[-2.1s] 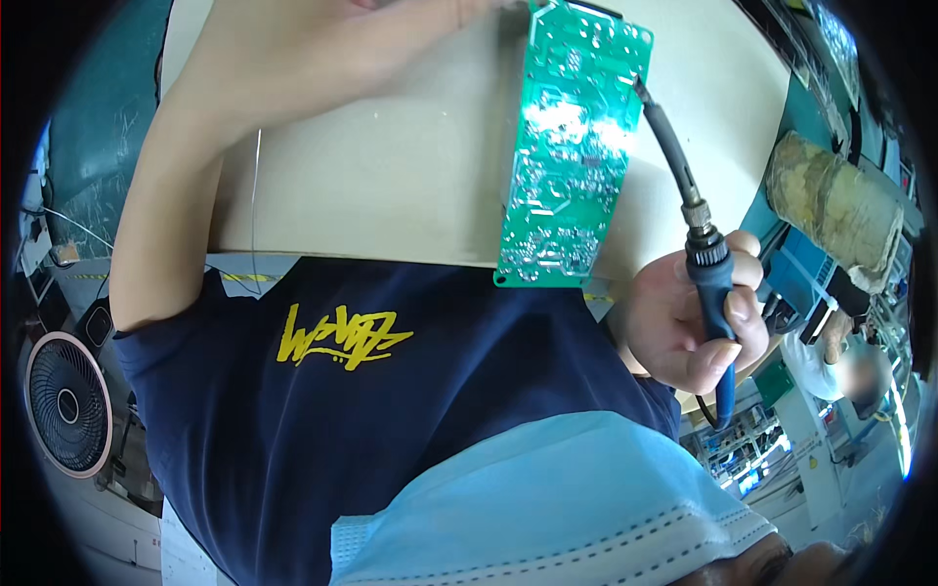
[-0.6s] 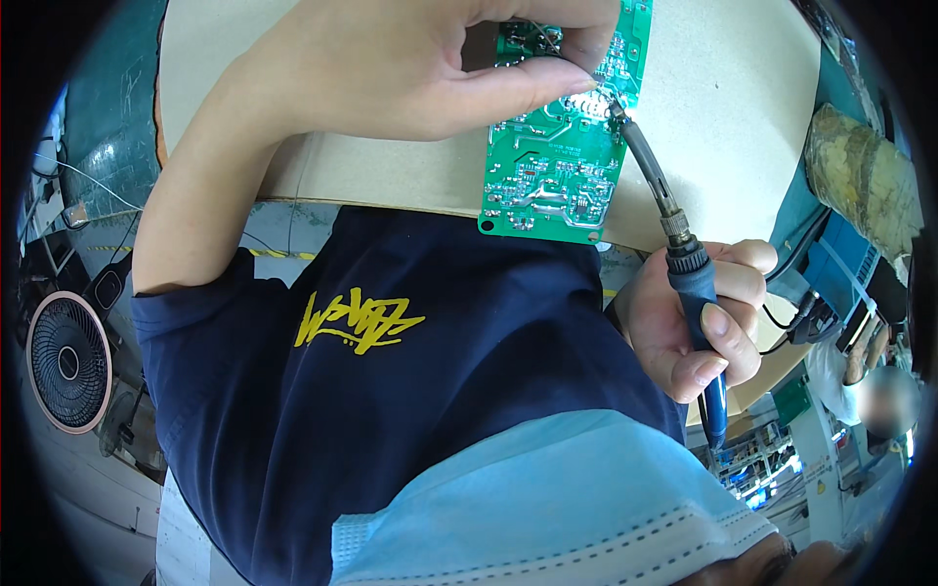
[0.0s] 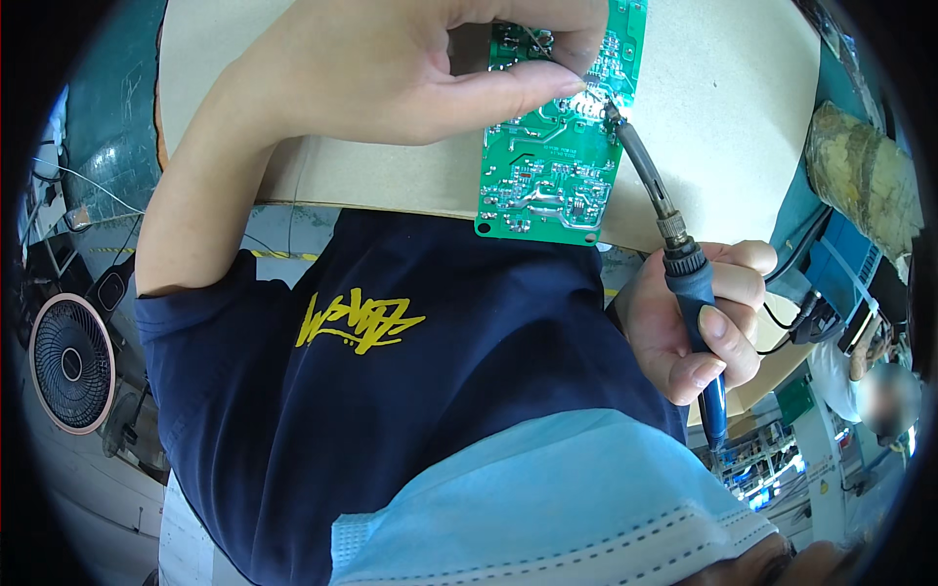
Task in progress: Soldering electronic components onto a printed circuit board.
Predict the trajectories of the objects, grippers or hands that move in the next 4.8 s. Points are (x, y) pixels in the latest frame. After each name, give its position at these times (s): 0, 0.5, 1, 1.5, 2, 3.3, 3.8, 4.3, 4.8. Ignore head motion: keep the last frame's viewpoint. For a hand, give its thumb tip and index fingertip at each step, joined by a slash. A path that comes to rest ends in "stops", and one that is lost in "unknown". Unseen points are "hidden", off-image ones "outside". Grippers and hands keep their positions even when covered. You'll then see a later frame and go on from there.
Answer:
blue-handled soldering iron: (683, 261) (686, 262) (682, 263) (689, 268) (671, 274) (802, 250) (748, 163) (832, 190) (835, 163)
green circuit board: (558, 114) (558, 114) (558, 114) (558, 114) (558, 114) (558, 114) (512, 88) hidden hidden
right hand: (702, 384)/(708, 320) (706, 382)/(711, 322) (696, 383)/(703, 324) (700, 387)/(710, 331) (674, 406)/(684, 347) (772, 411)/(817, 341) (658, 308)/(734, 176) (808, 256)/(831, 183) (811, 235)/(826, 171)

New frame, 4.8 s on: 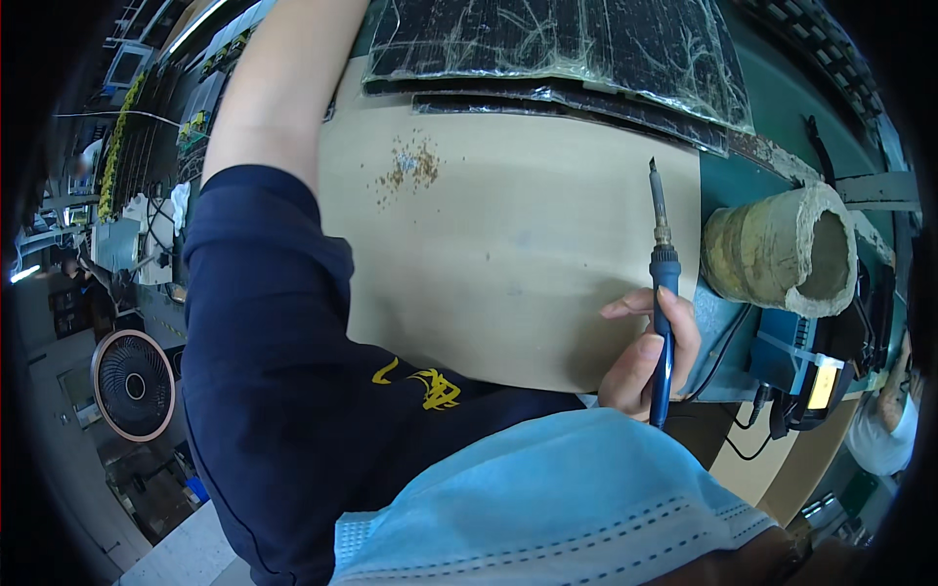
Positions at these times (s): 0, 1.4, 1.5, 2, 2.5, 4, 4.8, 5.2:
blue-handled soldering iron: (665, 278) (653, 308) (722, 342) (719, 356) (518, 241) (475, 185) (483, 194) (469, 193)
green circuit board: hidden (219, 80) (229, 97) (478, 276) (482, 279) (450, 258) stops
left hand: outside (179, 90)/(208, 83) (199, 105)/(236, 99) (433, 277)/(458, 266) (438, 269)/(420, 262) (382, 147)/(378, 149) (396, 163)/(391, 157) (396, 160)/(392, 154)
right hand: (648, 341)/(663, 288) (645, 373)/(665, 313) (681, 398)/(723, 354) (673, 390)/(709, 349) (485, 295)/(486, 247) (467, 214)/(503, 180) (489, 221)/(504, 192) (471, 217)/(490, 192)

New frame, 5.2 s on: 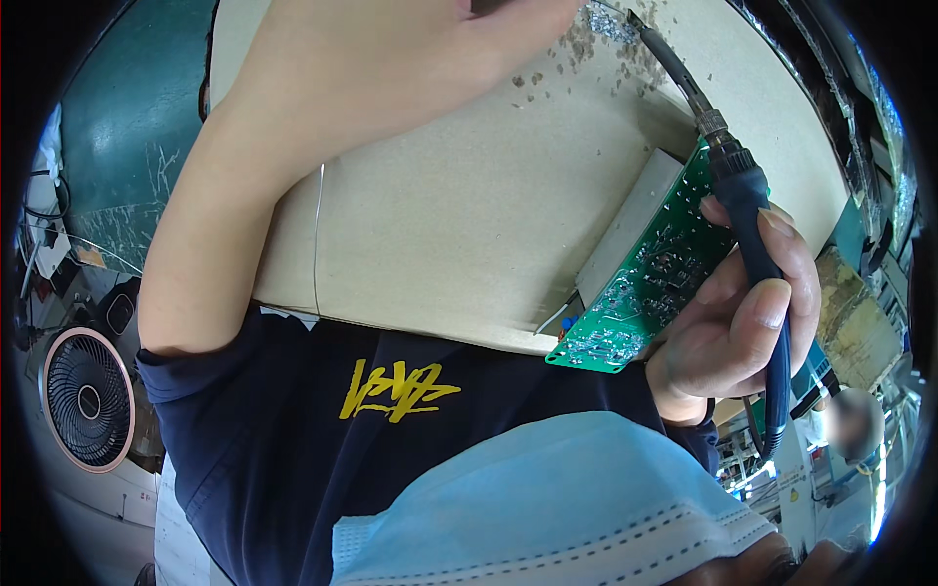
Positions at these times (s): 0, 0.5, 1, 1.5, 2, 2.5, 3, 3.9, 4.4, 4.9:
blue-handled soldering iron: (740, 186) (738, 184) (739, 186) (732, 184) (801, 322) (766, 382) (718, 382) (715, 376) stops
green circuit board: (648, 267) (648, 267) (648, 267) (648, 267) (685, 290) (668, 213) (671, 283) stops
thin silver solder wire: (318, 227) (318, 225) (320, 223) (317, 226) (361, 389) (422, 377) (466, 367) (452, 357) (456, 360) (460, 359)
left hand: outside outside outside outside (642, 293)/(636, 247) (605, 354)/(625, 337) (675, 237)/(680, 238) (666, 229)/(673, 233) (669, 240)/(672, 245) (668, 243)/(672, 248)
right hand: (781, 310)/(762, 201) (775, 307)/(764, 202) (781, 310)/(764, 203) (773, 310)/(761, 199) (796, 431)/(815, 338) (757, 452)/(774, 411) (709, 460)/(720, 415) (707, 455)/(716, 403) (710, 452)/(718, 397) unknown

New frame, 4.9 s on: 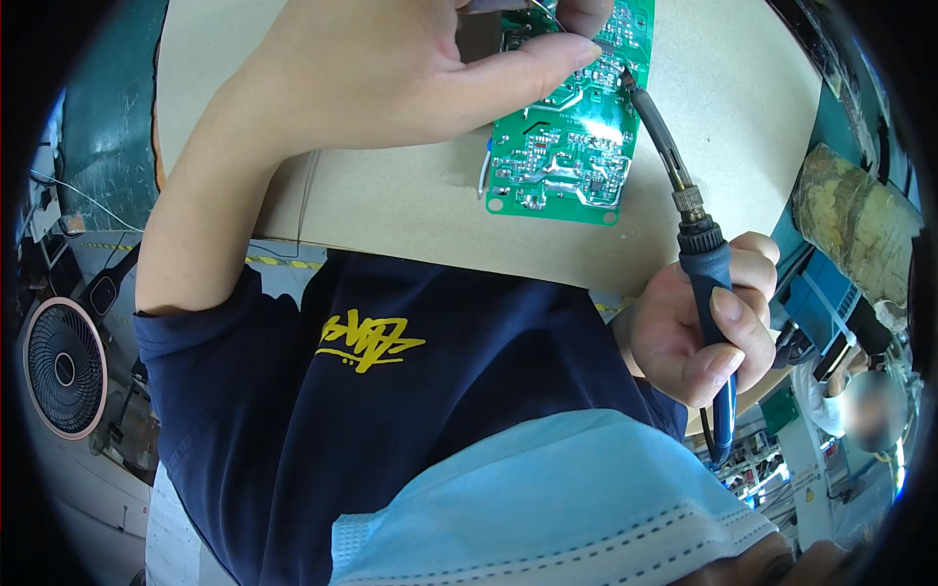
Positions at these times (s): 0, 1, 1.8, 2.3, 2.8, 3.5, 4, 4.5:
blue-handled soldering iron: (702, 251) (702, 252) (695, 258) (695, 251) (708, 259) (750, 250) (786, 173) (835, 260)
green circuit board: (570, 100) (570, 100) (570, 100) (570, 100) (570, 100) (570, 100) (570, 100) (591, 33)

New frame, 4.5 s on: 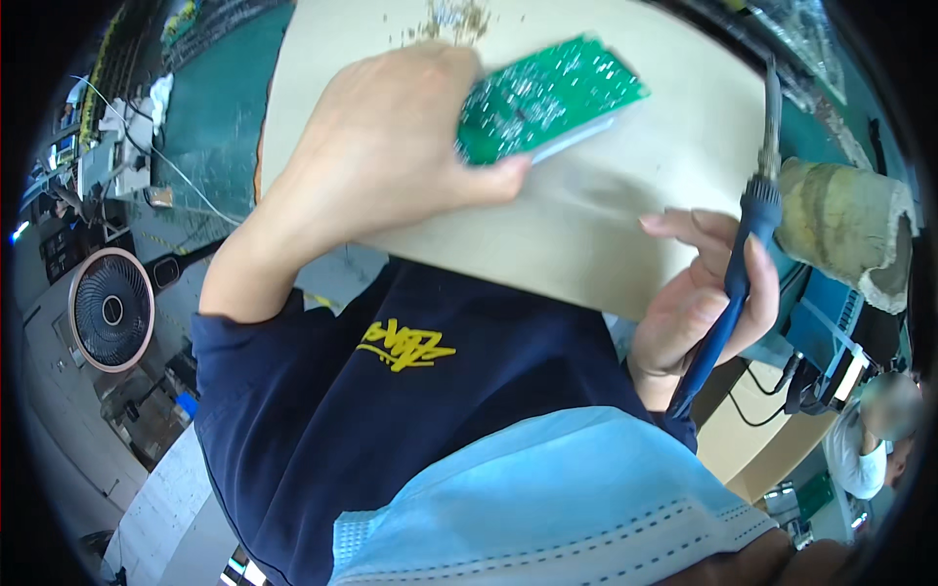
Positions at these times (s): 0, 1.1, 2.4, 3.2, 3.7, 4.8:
blue-handled soldering iron: (758, 220) (748, 194) (845, 357) (567, 117) (674, 56) (574, 61)
green circuit board: hidden hidden (305, 48) (534, 145) (538, 154) (538, 154)
thin silver solder wire: hidden hidden hidden (313, 240) (304, 148) (313, 123)
right hand: (707, 316)/(756, 225) (727, 289)/(749, 220) (801, 381)/(842, 351) (512, 193)/(522, 124) (728, 88)/(700, 44) (627, 98)/(582, 49)

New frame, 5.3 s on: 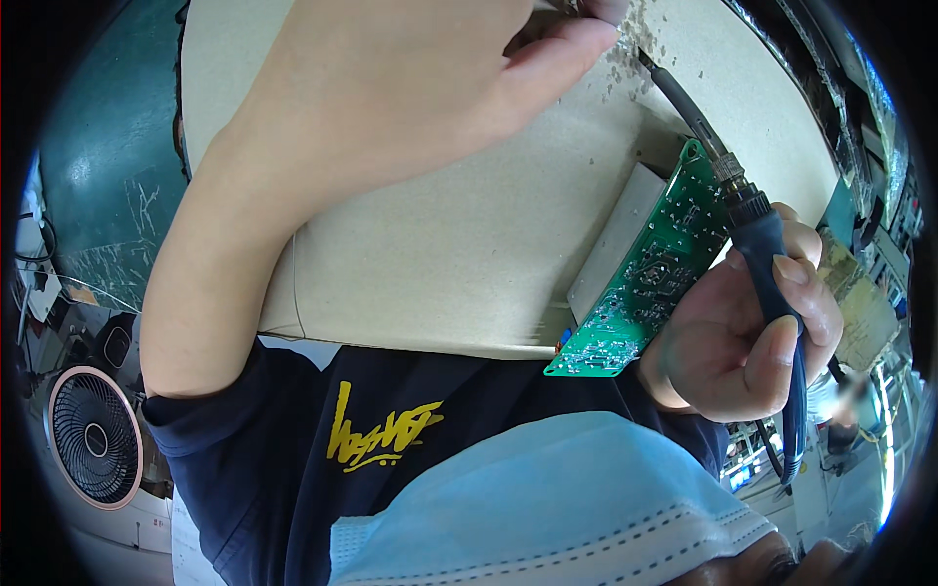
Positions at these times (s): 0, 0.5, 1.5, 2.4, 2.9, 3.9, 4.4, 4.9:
blue-handled soldering iron: (755, 231) (753, 229) (813, 335) (744, 357) stops
green circuit board: (648, 271) (648, 271) (685, 282) (679, 287) (671, 277) stops
thin silver solder wire: (295, 278) (302, 275) (382, 381) (453, 413) (451, 371) (458, 372) (468, 373) (467, 372)
left hand: (580, 23)/(578, 17) (593, 28)/(588, 17) (641, 271)/(663, 242) (683, 272)/(704, 263) (673, 221)/(691, 236) (682, 239)/(698, 255) (677, 237)/(696, 252) (672, 231)/(694, 245)
right hand: (788, 353)/(788, 265) (784, 350)/(781, 256) (810, 429)/(831, 374) (759, 415)/(767, 381) (752, 419)/(765, 381) (746, 420)/(761, 381) stops

